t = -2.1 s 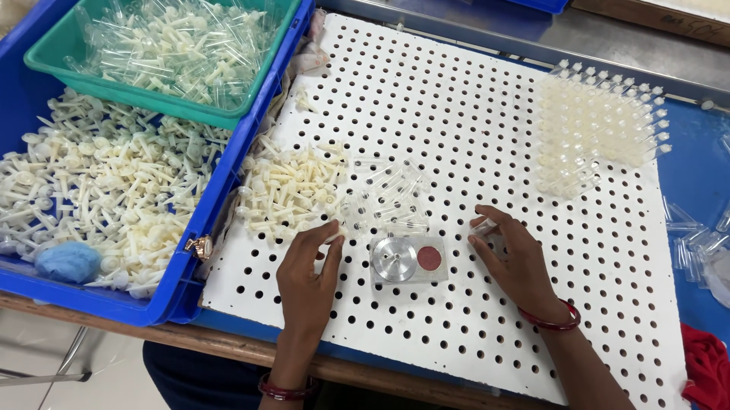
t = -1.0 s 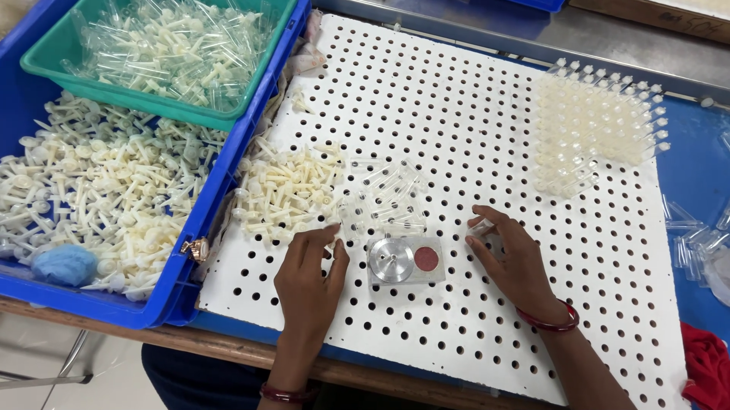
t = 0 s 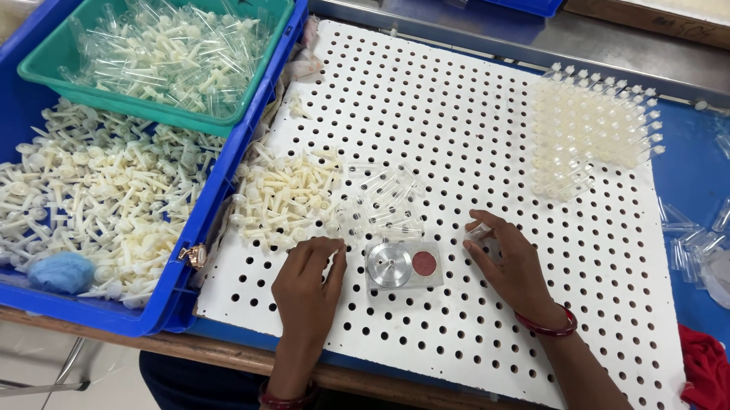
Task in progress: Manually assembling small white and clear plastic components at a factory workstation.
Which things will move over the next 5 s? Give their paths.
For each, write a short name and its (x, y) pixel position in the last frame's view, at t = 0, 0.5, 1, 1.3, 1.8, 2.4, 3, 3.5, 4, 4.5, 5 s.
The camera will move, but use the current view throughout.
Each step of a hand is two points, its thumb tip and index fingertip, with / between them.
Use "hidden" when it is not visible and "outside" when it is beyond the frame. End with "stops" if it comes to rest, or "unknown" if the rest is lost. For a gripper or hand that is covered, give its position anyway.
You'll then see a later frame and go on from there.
clear plastic tube: (478, 232) (485, 233) (479, 252) (441, 249) (454, 256) (451, 283) (592, 159) hidden hidden hidden hidden
white plastic spike: hidden hidden (347, 255) (352, 267) (389, 288) (430, 287) (608, 155) hidden hidden hidden hidden
clear plastic tube: hidden hidden hidden hidden hidden hidden hidden hidden (458, 245) (456, 252) (479, 255)
white plastic spike: hidden hidden hidden hidden hidden hidden hidden hidden (319, 244) (398, 287) (457, 259)
left hand: (340, 253)/(338, 243) (346, 252)/(342, 244) (351, 254)/(349, 247) (357, 272)/(352, 259) (387, 298)/(384, 287) (427, 302)/(432, 292) (325, 241)/(312, 213) (301, 248)/(301, 220) (328, 245)/(315, 241) (395, 299)/(395, 279) (425, 286)/(429, 260)
right hand: (467, 246)/(472, 215) (476, 244)/(480, 220) (483, 260)/(477, 238) (446, 263)/(439, 235) (457, 267)/(451, 248) (463, 289)/(454, 275) (588, 155)/(593, 148) (416, 178)/(416, 163) (460, 259)/(452, 239) (457, 271)/(450, 251) (491, 252)/(481, 240)

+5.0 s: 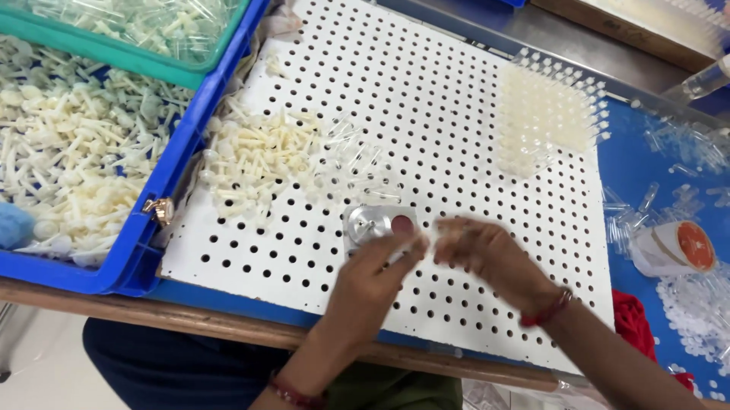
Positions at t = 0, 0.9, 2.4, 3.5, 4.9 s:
left hand: (397, 260)/(402, 235) (290, 215)/(286, 196) (401, 277)/(408, 264) (298, 238)/(298, 223) (399, 282)/(405, 269)
right hand: (457, 230)/(448, 219) (432, 164)/(427, 146) (436, 257)/(425, 249) (372, 169)/(366, 162) (432, 270)/(427, 257)

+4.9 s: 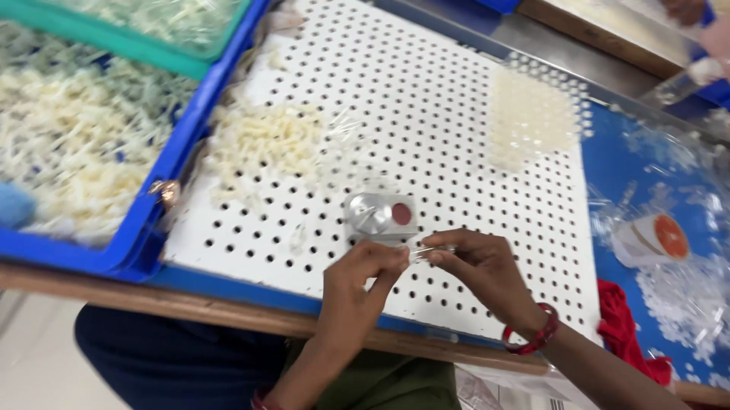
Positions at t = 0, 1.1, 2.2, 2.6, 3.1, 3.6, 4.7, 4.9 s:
clear plastic tube: hidden hidden (398, 239) (414, 242) (608, 151) (572, 150) hidden hidden
white plastic spike: hidden hidden (367, 255) (393, 252) (594, 153) (585, 140) hidden hidden
left hand: (405, 267)/(410, 255) (292, 279)/(293, 239) (369, 263)/(369, 244) (387, 262)/(393, 246) (289, 223)/(262, 190) (269, 213)/(257, 191) (277, 243)/(277, 230) (326, 263)/(327, 249)
right hand: (435, 257)/(429, 246) (397, 162)/(388, 151) (417, 238)/(406, 226) (427, 248)/(420, 235) (593, 153)/(597, 151) (578, 144)/(583, 145) (414, 231)/(406, 205) (409, 232)/(401, 205)

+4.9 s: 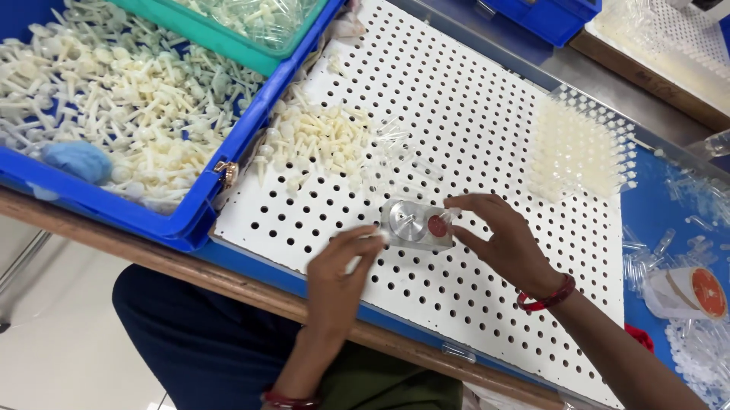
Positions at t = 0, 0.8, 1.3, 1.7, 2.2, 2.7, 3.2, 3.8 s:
clear plastic tube: (449, 215) (489, 214) (595, 174) hidden hidden hidden hidden hidden
white plastic spike: (376, 235) (449, 223) (607, 171) hidden hidden hidden hidden hidden
clear plastic tube: hidden hidden hidden (455, 162) (455, 213) (458, 240) (457, 236) (477, 243)
white plastic spike: hidden hidden hidden hidden (375, 196) (437, 234) (448, 236) (465, 243)
left hand: (372, 248)/(375, 235) (416, 228)/(420, 217) (342, 199)/(341, 161) (349, 189)/(349, 158) (365, 206)/(366, 192) (434, 246)/(437, 230) (443, 246)/(448, 234) (455, 246)/(460, 238)
right hand: (454, 232)/(450, 204) (511, 217)/(505, 201) (590, 166)/(593, 160) (452, 168)/(455, 164) (457, 227)/(452, 199) (474, 243)/(466, 229) (470, 239)/(460, 229) (499, 240)/(481, 236)

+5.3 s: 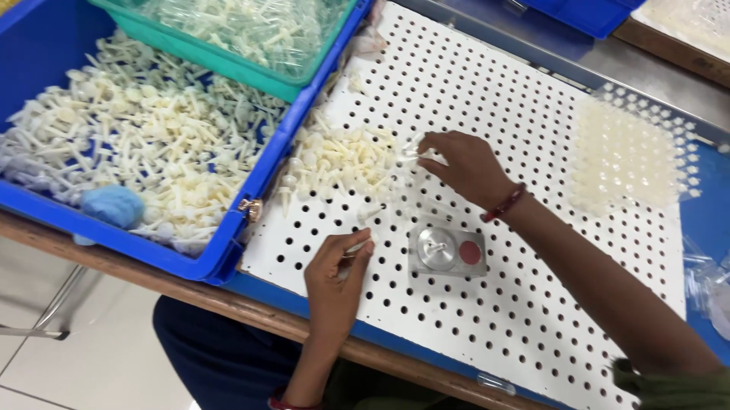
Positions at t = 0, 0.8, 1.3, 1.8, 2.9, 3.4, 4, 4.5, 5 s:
clear plastic tube: (420, 155) (492, 254) (481, 284) (483, 278) hidden hidden hidden hidden hidden
white plastic spike: (357, 246) (415, 266) (451, 287) (457, 285) hidden hidden hidden hidden hidden
clear plastic tube: hidden hidden hidden hidden hidden (505, 257) (493, 295) (501, 299) hidden
white plastic spike: hidden hidden hidden hidden hidden (382, 277) (462, 293) (485, 295) hidden
left hand: (370, 246)/(369, 231) (412, 279)/(410, 264) (445, 299)/(449, 279) (440, 305)/(445, 285) (364, 244)/(374, 226) (386, 287)/(382, 276) (454, 304)/(452, 288) (470, 311)/(478, 300) (389, 224)/(390, 211)
right hand: (422, 164)/(424, 152) (494, 269)/(487, 245) (483, 291)/(486, 269) (496, 282)/(487, 266) unknown

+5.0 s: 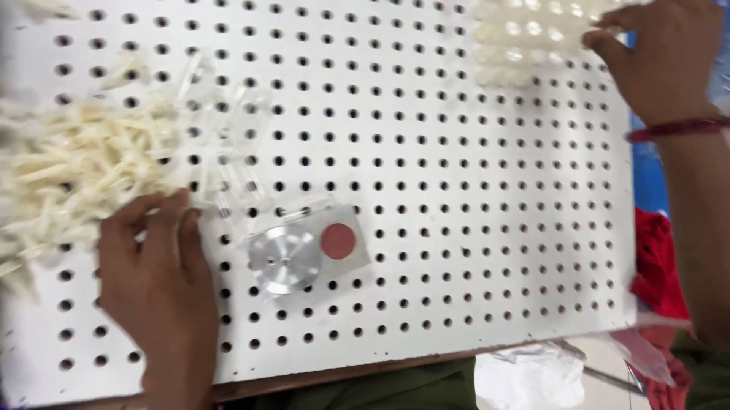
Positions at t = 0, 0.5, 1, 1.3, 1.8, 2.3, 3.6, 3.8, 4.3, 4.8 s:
clear plastic tube: hidden hidden (356, 234) (351, 240) (368, 286) (622, 43) hidden hidden hidden hidden
white plastic spike: hidden (164, 290) (190, 330) (265, 316) (326, 307) (648, 33) hidden hidden hidden hidden
clear plastic tube: hidden hidden hidden hidden hidden hidden (369, 223) (354, 235) (358, 270) (499, 160)
white plastic spike: hidden hidden hidden hidden hidden hidden hidden hidden (295, 318) (459, 167)
left hand: (189, 219)/(182, 198) (179, 290)/(152, 291) (206, 352)/(209, 307) (263, 345)/(256, 320) (318, 328)/(321, 304) (185, 221)/(163, 184) (203, 369)/(208, 318) (222, 366)/(231, 319) (289, 336)/(287, 300) (249, 273)/(221, 238)
right hand: (587, 49)/(607, 29) (273, 159)/(259, 144) (376, 242)/(358, 215) (376, 261)/(358, 227) (375, 293)/(367, 269) (620, 50)/(635, 41) (387, 236)/(382, 203) (370, 253)/(352, 221) (375, 282)/(370, 249) (512, 173)/(508, 156)

